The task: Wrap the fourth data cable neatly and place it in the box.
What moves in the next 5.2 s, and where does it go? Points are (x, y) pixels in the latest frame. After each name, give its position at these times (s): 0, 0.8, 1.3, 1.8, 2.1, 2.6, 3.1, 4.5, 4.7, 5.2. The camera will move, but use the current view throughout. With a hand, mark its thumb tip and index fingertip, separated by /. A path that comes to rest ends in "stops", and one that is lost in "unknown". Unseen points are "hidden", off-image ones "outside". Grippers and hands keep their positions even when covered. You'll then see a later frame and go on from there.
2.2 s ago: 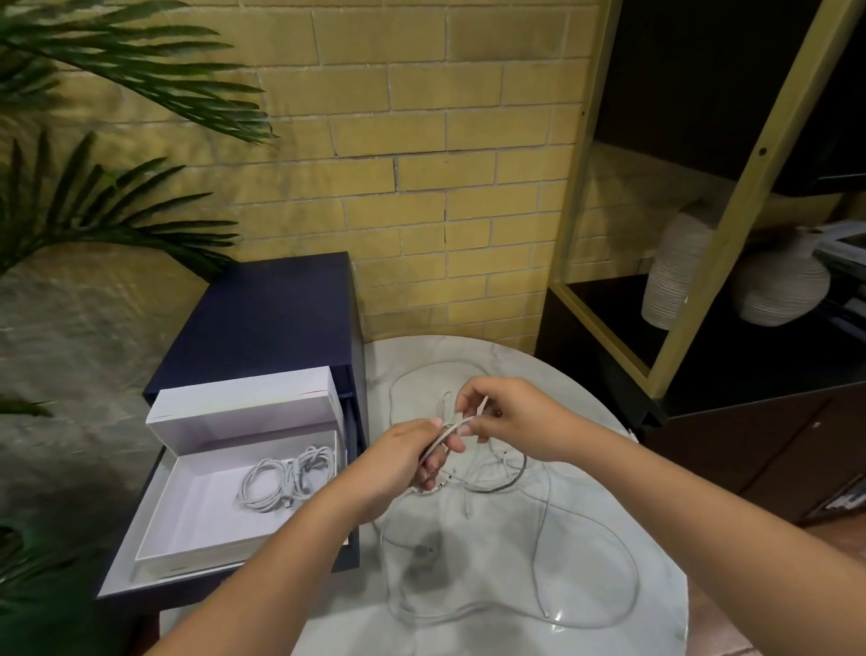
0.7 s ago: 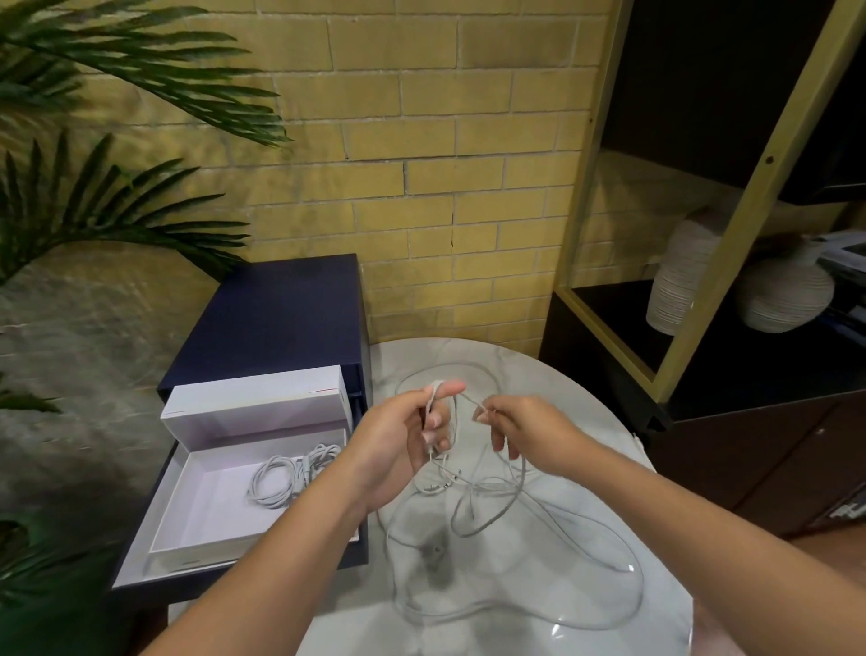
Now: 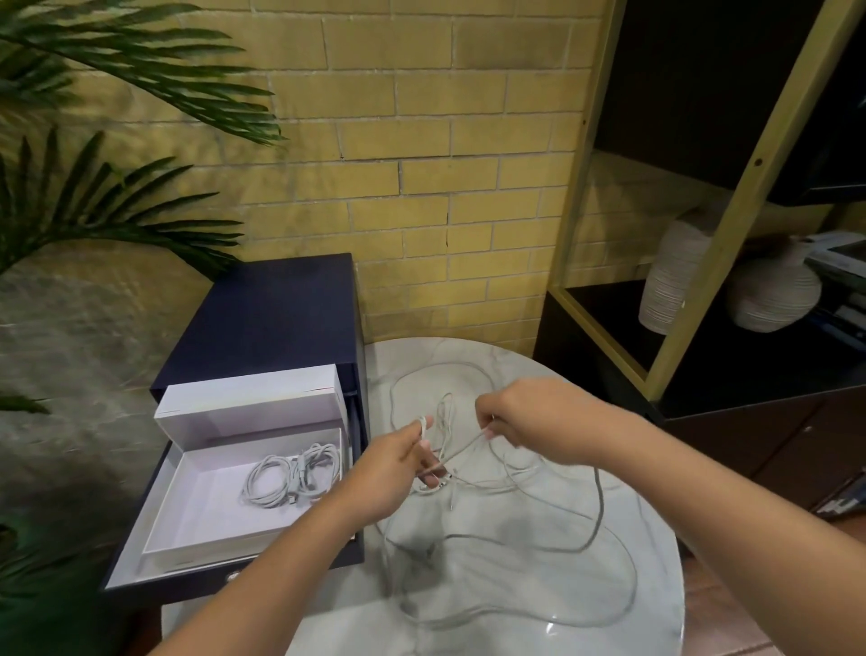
white data cable: (460, 453) (459, 423) (432, 426) (453, 443) (454, 437) (457, 435) (459, 434) (421, 422) (423, 425) (438, 464)
left hand: (425, 436)/(436, 413) (443, 403)/(477, 414) (432, 397)/(434, 369) (456, 425)/(469, 448) (441, 412)/(467, 432) (437, 400)/(467, 420) (454, 405)/(479, 420) (425, 398)/(441, 382) (430, 412)/(432, 388) (446, 449)/(451, 466)
right hand: (490, 421)/(487, 427) (502, 403)/(487, 402) (477, 476)/(460, 473) (475, 404)/(471, 410) (469, 421)/(465, 421) (461, 462)/(443, 441) (451, 459)/(444, 447) (441, 467)/(454, 495) (435, 482)/(454, 495) (466, 421)/(459, 421)

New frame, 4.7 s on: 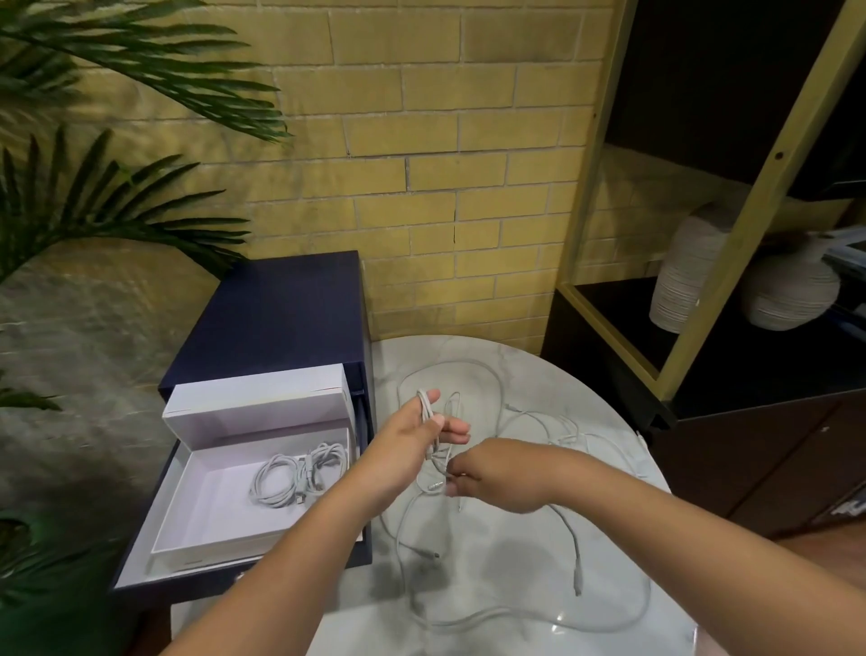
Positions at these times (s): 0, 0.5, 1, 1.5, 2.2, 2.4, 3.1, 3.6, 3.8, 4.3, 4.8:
white data cable: (432, 426) (447, 465) (461, 467) (451, 454) (450, 446) (447, 448) (440, 439) (438, 448) (436, 448) (432, 454) (437, 440)
left hand: (438, 413)/(440, 388) (455, 450)/(460, 467) (465, 433)/(454, 466) (444, 406)/(437, 448) (445, 405)/(448, 445) (440, 405)/(447, 444) (432, 402)/(429, 437) (426, 409)/(428, 446) (423, 410)/(428, 446) (447, 421)/(415, 445) (439, 400)/(433, 439)
right hand: (444, 484)/(463, 497) (476, 422)/(468, 421) (472, 405)/(464, 401) (458, 455)/(443, 445) (449, 462)/(432, 455) (441, 447)/(448, 434) (451, 431)/(441, 444) (451, 444)/(449, 464) (451, 441)/(451, 464) (458, 415)/(453, 421) (445, 431)/(453, 427)

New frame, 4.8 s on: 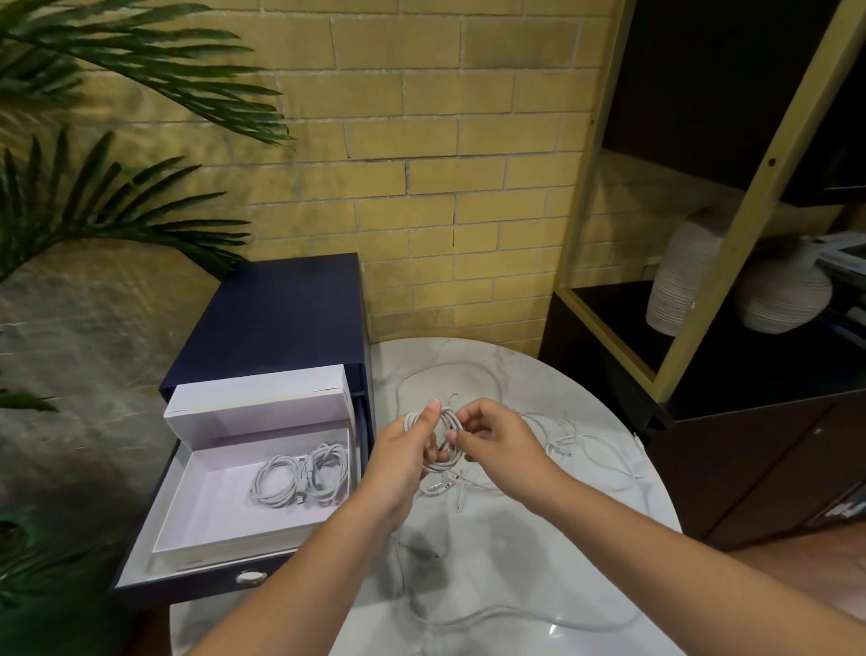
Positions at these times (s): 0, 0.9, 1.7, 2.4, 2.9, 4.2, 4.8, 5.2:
white data cable: (437, 440) (446, 430) (447, 450) (431, 451) (431, 439) (442, 440) (465, 438) (487, 441)
left hand: (439, 400)/(434, 439) (434, 415)/(443, 423) (440, 414)/(443, 448) (413, 419)/(419, 449) (403, 403)/(419, 434) (436, 427)/(444, 427) (461, 433)/(466, 429) (452, 450)/(470, 432)
right hand: (446, 431)/(453, 428) (456, 423)/(450, 399) (450, 440)/(446, 423) (464, 448)/(452, 420) (466, 437)/(461, 432) (450, 458)/(448, 405) (489, 431)/(489, 424) (524, 408)/(521, 413)

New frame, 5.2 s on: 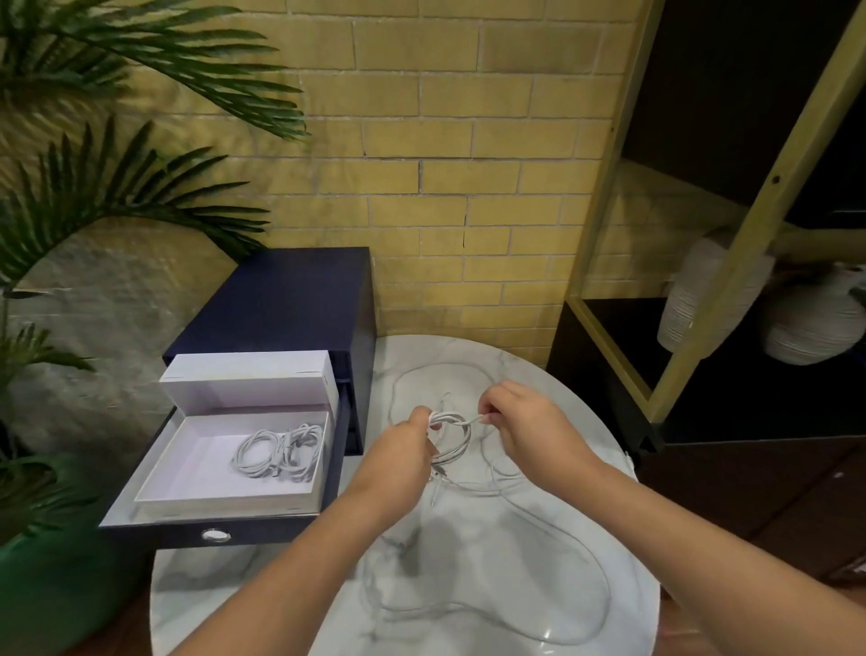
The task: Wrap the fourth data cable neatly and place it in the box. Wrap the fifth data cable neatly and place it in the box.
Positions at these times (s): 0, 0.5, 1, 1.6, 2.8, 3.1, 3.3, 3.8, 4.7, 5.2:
white data cable: (448, 437) (462, 429) (438, 432) (348, 428) (256, 447) (255, 449) stops
left hand: (412, 441)/(434, 427) (466, 439)/(461, 436) (450, 452)/(441, 427) (329, 424)/(329, 409) (234, 422)/(239, 425) (233, 424)/(238, 423) (252, 449)/(250, 430) (255, 464)/(259, 429) (256, 464)/(252, 416) (253, 433)/(240, 417)
right hand: (488, 409)/(483, 413) (486, 417)/(482, 420) (458, 430)/(460, 416) (348, 447)/(350, 419) (319, 450)/(323, 435) (305, 460)/(319, 434) (304, 459)/(318, 429) (305, 460)/(317, 428) (298, 465)/(311, 417) (303, 446)/(324, 411)

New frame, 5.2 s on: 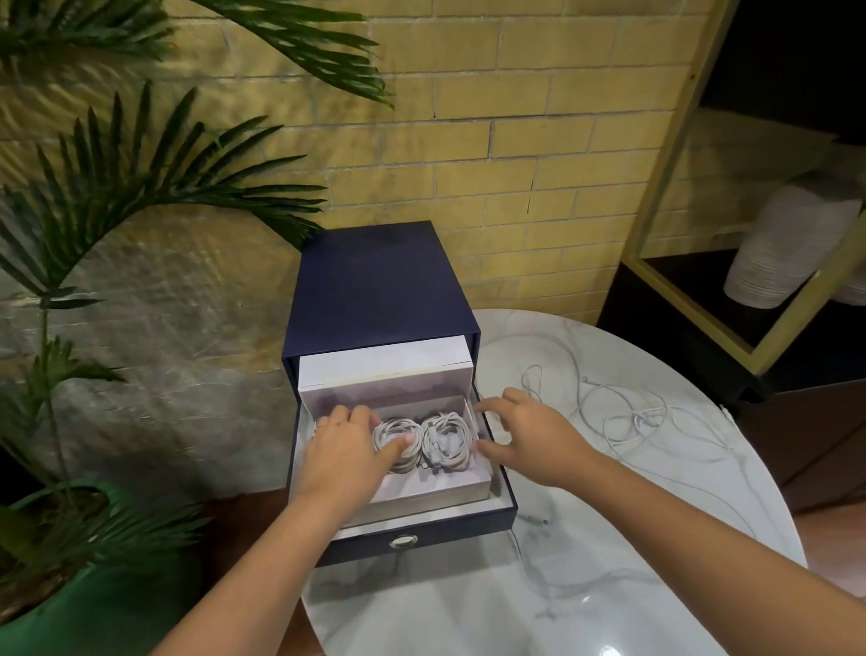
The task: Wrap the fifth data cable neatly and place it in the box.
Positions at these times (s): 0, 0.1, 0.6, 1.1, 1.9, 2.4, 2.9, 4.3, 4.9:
white data cable: (639, 578) (639, 578) (639, 578) (648, 572) (640, 339) (595, 387) (576, 432) (568, 407) (558, 460)
left hand: (409, 430)/(378, 415) (420, 418)/(399, 415) (612, 501)/(618, 499) (594, 561)/(596, 570) (599, 432)/(595, 460) (661, 358)/(699, 371) (622, 380)/(635, 377) (629, 398)/(637, 408) (587, 389)/(604, 383)
right hand: (470, 437)/(474, 398) (499, 430)/(502, 401) (625, 522)/(616, 507) (657, 581)/(631, 546) (758, 337)/(742, 356) (690, 400)/(678, 410) (703, 410)/(691, 426) (707, 379)/(693, 395) (707, 421)/(695, 438)

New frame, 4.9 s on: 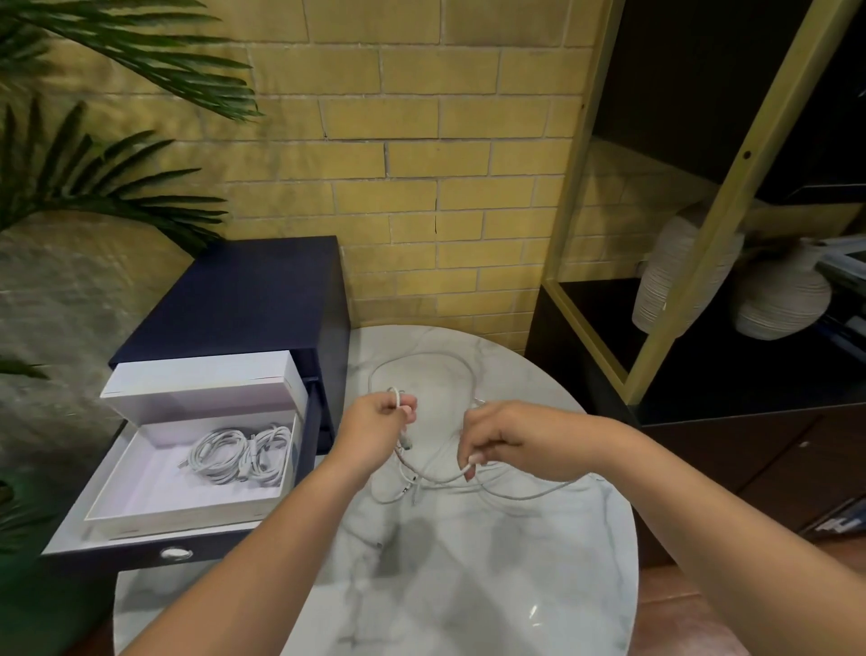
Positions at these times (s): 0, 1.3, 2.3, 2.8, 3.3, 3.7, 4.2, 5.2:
white data cable: (437, 482) (450, 437) (430, 443) (436, 413) (427, 408) (410, 440) (439, 425) (424, 454)
left hand: (403, 411)/(418, 405) (452, 417)/(482, 430) (431, 440)/(410, 468) (420, 393)/(449, 413) (430, 414)/(432, 369) (428, 460)/(415, 458) (438, 416)/(468, 409) (440, 455)/(421, 476)
right hand: (469, 450)/(459, 467) (479, 424)/(490, 448) (484, 398)/(494, 412) (490, 372)/(496, 395) (447, 481)/(432, 471) (470, 413)/(479, 426) (483, 372)/(485, 384) (477, 422)/(476, 429)

